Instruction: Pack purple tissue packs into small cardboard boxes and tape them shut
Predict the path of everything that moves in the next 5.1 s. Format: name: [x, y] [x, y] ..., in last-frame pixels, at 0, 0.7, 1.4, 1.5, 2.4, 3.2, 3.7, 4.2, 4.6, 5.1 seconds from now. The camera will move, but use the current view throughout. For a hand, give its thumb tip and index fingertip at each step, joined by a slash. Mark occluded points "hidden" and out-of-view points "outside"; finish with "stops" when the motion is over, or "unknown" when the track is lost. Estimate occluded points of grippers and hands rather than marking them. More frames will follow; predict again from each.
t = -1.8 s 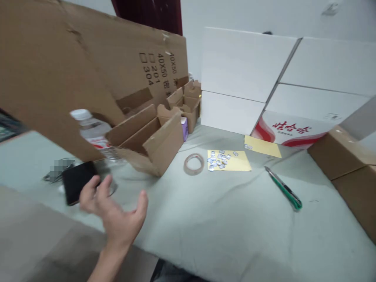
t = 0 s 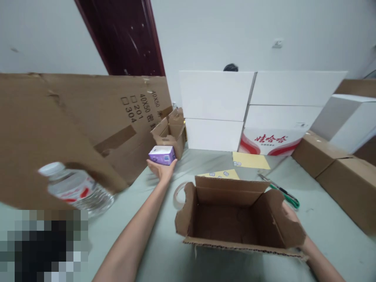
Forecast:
small brown cardboard box: [235, 219] [228, 212] [228, 212] [228, 212] [238, 219] [240, 228] [242, 227] [242, 228] [243, 232] [243, 229]
purple tissue pack: [162, 155] [209, 167] [227, 217] [227, 217] hidden hidden hidden hidden hidden hidden
roll of clear tape: [181, 195] [181, 195] [181, 195] [181, 195] [181, 195] [185, 194] [190, 184] [221, 196] [239, 194] [229, 225]
left hand: [170, 154]/[159, 150] [211, 186]/[207, 161] [162, 245]/[170, 214] [179, 255]/[174, 216] [198, 221]/[207, 209] [181, 207]/[188, 202] [186, 194]/[192, 190] [231, 217]/[233, 214] [223, 224]/[228, 206] [237, 232]/[236, 239]
right hand: [275, 207]/[267, 198] [257, 206]/[254, 151] [277, 213]/[266, 178] [293, 189]/[286, 171] [266, 217]/[258, 211] [272, 220]/[264, 218] [270, 213]/[260, 213] [257, 225]/[252, 218] [249, 212]/[249, 217] [255, 221]/[243, 207]

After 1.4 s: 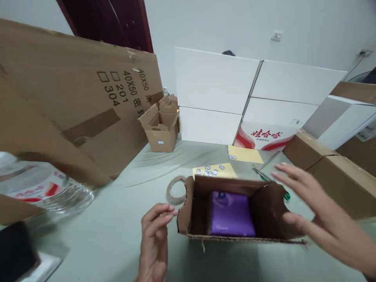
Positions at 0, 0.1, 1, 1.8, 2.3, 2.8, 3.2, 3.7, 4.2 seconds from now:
small brown cardboard box: [238, 211] [238, 211] [243, 216] [241, 224] [243, 222] [253, 230] [255, 235] [254, 231] [256, 228]
roll of clear tape: [177, 190] [177, 190] [177, 190] [180, 188] [190, 180] [225, 193] [245, 191] [235, 224] [244, 233]
left hand: [161, 253]/[168, 216] [181, 260]/[173, 217] [198, 219]/[207, 205] [176, 202]/[183, 196] [187, 193]/[192, 187] [237, 215]/[240, 213] [230, 225]/[237, 205] [247, 233]/[242, 237] [231, 240]/[245, 230]
right hand: [284, 210]/[274, 174] [298, 185]/[289, 167] [267, 212]/[258, 205] [272, 213]/[262, 211] [270, 208]/[259, 206] [266, 224]/[259, 216] [256, 210]/[255, 214] [264, 220]/[249, 204] [281, 225]/[270, 229]

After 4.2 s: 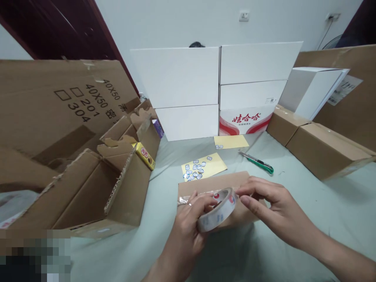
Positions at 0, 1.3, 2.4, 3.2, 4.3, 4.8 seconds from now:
roll of clear tape: [216, 209] [193, 200] [192, 195] [183, 197] [181, 198] [152, 177]
green utility knife: [258, 163] [258, 163] [258, 163] [258, 163] [249, 211] [256, 185]
left hand: [209, 218]/[219, 207] [197, 192]/[203, 180] [182, 203]/[187, 204] [174, 203]/[176, 195] [170, 206]/[174, 198] [136, 175]/[151, 180]
right hand: [241, 194]/[234, 200] [232, 190]/[236, 195] [214, 198]/[236, 200] [231, 174]/[246, 178] [265, 226]/[252, 200] [266, 195]/[263, 180]

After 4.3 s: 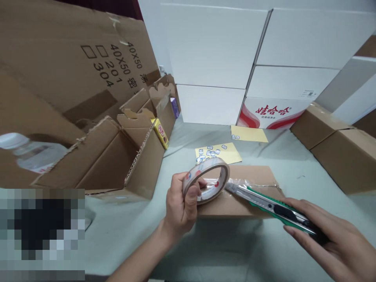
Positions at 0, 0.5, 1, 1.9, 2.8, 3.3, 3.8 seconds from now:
small brown cardboard box: [238, 193] [238, 193] [238, 193] [240, 194] [236, 217] [237, 219] [237, 223]
roll of clear tape: [206, 181] [175, 153] [185, 166] stops
green utility knife: [276, 209] [291, 185] [260, 159] [263, 161] stops
small blue-edged label sticker: hidden hidden hidden [216, 155] [220, 151] [255, 228] [255, 225]
left hand: [194, 186]/[195, 179] [159, 148]/[171, 156] [183, 158]/[181, 159] [268, 226]/[255, 168] [198, 243]/[217, 164] [198, 252]/[223, 166] [202, 251]/[223, 165]
right hand: [288, 227]/[276, 198] [295, 197]/[292, 180] [261, 163]/[262, 159] [213, 159]/[213, 156] [216, 148]/[216, 148] [258, 218]/[267, 231] [252, 214]/[260, 209]

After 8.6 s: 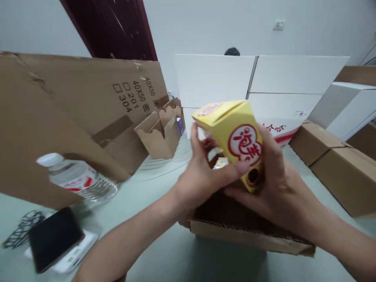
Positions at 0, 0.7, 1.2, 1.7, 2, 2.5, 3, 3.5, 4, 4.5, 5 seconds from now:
small brown cardboard box: [247, 219] [243, 225] [240, 216] [242, 215] [244, 223] [243, 226] [243, 216] [242, 215] [240, 215] stops
roll of clear tape: [188, 180] [188, 180] [188, 180] [188, 180] [188, 180] [190, 172] [225, 190] [226, 194] [236, 194] [233, 183] [218, 194]
yellow snack box: [233, 143] [241, 222] [242, 215] hidden hidden hidden hidden hidden hidden hidden hidden
right hand: [231, 187]/[263, 118] [268, 226]/[244, 206] [275, 211]/[273, 180] [285, 214]/[269, 212] [277, 219]/[271, 216] [277, 220]/[273, 217] [271, 211]/[266, 211] [251, 210]/[248, 192] [257, 195]/[257, 202] [259, 201]/[257, 205] [258, 211]/[251, 219]

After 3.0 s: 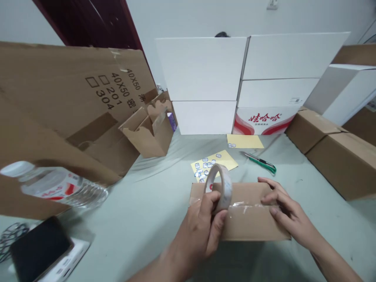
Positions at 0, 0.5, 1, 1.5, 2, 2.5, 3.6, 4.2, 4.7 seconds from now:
small brown cardboard box: [240, 211] [235, 216] [234, 215] [234, 220] [234, 216] [234, 213] [226, 213] [228, 214] [231, 215]
roll of clear tape: [218, 188] [219, 192] [229, 192] [225, 181] [210, 193] [214, 188] [202, 185] [200, 190] [198, 191]
left hand: [221, 211]/[224, 203] [226, 214]/[231, 209] [224, 211]/[223, 201] [208, 198]/[218, 196] [195, 191]/[198, 188] [198, 187]/[201, 180] [194, 181]/[196, 176] [190, 190]/[192, 185] [186, 192]/[188, 183]
right hand: [268, 204]/[263, 205] [246, 209]/[241, 190] [251, 192]/[252, 200] [254, 199]/[252, 205] [254, 207]/[247, 216] [251, 203]/[242, 210] [243, 244]/[228, 208] [275, 275]/[250, 221] [258, 161]/[261, 159]

